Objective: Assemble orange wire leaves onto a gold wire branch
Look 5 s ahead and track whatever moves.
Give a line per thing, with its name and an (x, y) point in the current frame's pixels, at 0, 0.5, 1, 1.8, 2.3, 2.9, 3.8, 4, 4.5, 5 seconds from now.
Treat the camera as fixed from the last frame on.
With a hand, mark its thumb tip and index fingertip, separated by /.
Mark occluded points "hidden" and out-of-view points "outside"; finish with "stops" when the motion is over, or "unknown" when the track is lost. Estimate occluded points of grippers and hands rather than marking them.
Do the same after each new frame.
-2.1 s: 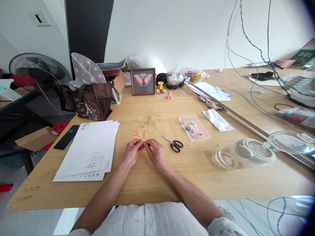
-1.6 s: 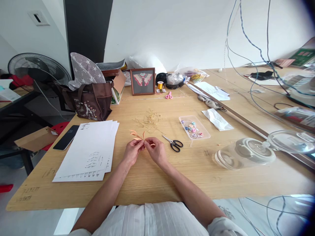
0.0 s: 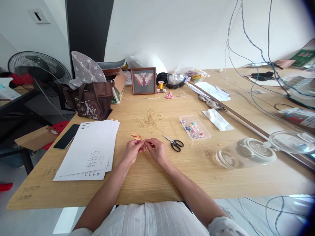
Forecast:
right hand: (147, 143)/(143, 142) (147, 143)/(144, 142) (148, 142)/(143, 142) (149, 140)/(148, 141) (143, 142)/(144, 147) (150, 140)/(149, 143) (149, 140)/(149, 144) (148, 141)/(149, 146) (146, 143)/(145, 143) (147, 143)/(144, 143)

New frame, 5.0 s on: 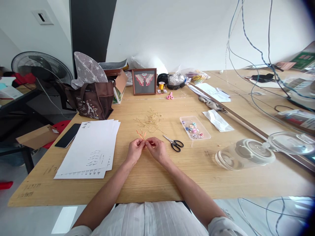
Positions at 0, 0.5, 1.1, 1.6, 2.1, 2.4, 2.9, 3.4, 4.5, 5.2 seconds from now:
right hand: (147, 143)/(145, 143) (147, 142)/(146, 142) (148, 141)/(148, 137) (147, 141)/(147, 141) (153, 138)/(151, 137) (147, 141)/(147, 141) (148, 141)/(148, 139) (145, 142)/(142, 144) (144, 142)/(144, 148) (144, 143)/(143, 148)

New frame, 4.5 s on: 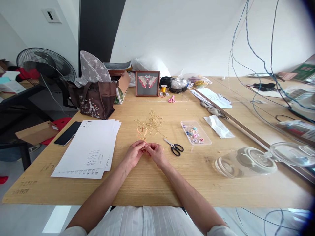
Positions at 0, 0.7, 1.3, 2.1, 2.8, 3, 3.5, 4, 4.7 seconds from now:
gold wire branch with orange leaves: (143, 135) (144, 135) (146, 135) (143, 136) (153, 131) (152, 131) (152, 130) (151, 130) (150, 132)
single orange wire leaf: hidden hidden hidden hidden (146, 145) (146, 145) (146, 147) (140, 137) (146, 142)
left hand: (146, 143)/(145, 146) (146, 143)/(145, 146) (148, 144)/(147, 146) (146, 142)/(146, 143) (141, 147)/(143, 149) (140, 145)/(143, 147) (144, 147)/(146, 148) (140, 139)/(140, 139) (146, 142)/(145, 140)
right hand: (144, 144)/(144, 150) (144, 145)/(143, 150) (149, 143)/(147, 145) (145, 144)/(144, 147) (154, 140)/(153, 143) (153, 140)/(153, 143) (152, 140)/(153, 145) (151, 141)/(152, 146) (146, 144)/(148, 147)

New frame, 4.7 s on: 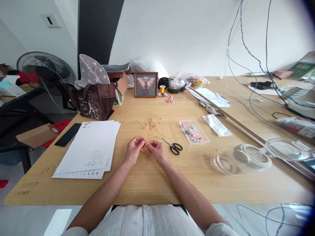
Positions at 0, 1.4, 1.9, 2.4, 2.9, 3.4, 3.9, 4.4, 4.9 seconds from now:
gold wire branch with orange leaves: (149, 132) (146, 133) (144, 133) (142, 133) (145, 132) stops
single orange wire leaf: (145, 142) (144, 140) (142, 137) stops

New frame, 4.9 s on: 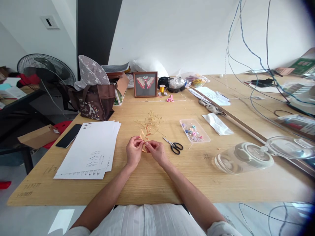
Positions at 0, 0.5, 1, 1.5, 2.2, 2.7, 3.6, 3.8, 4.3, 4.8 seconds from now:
gold wire branch with orange leaves: (147, 133) (150, 134) (152, 135) (154, 136) (150, 136) (150, 135) stops
left hand: (144, 141)/(140, 138) (147, 143)/(141, 140) (147, 144)/(145, 140) (146, 142)/(146, 141) (146, 142)/(147, 142) (146, 142)/(139, 138) (150, 144)/(150, 143) (149, 144)/(150, 145) (147, 143)/(146, 147) (150, 146)/(149, 144)

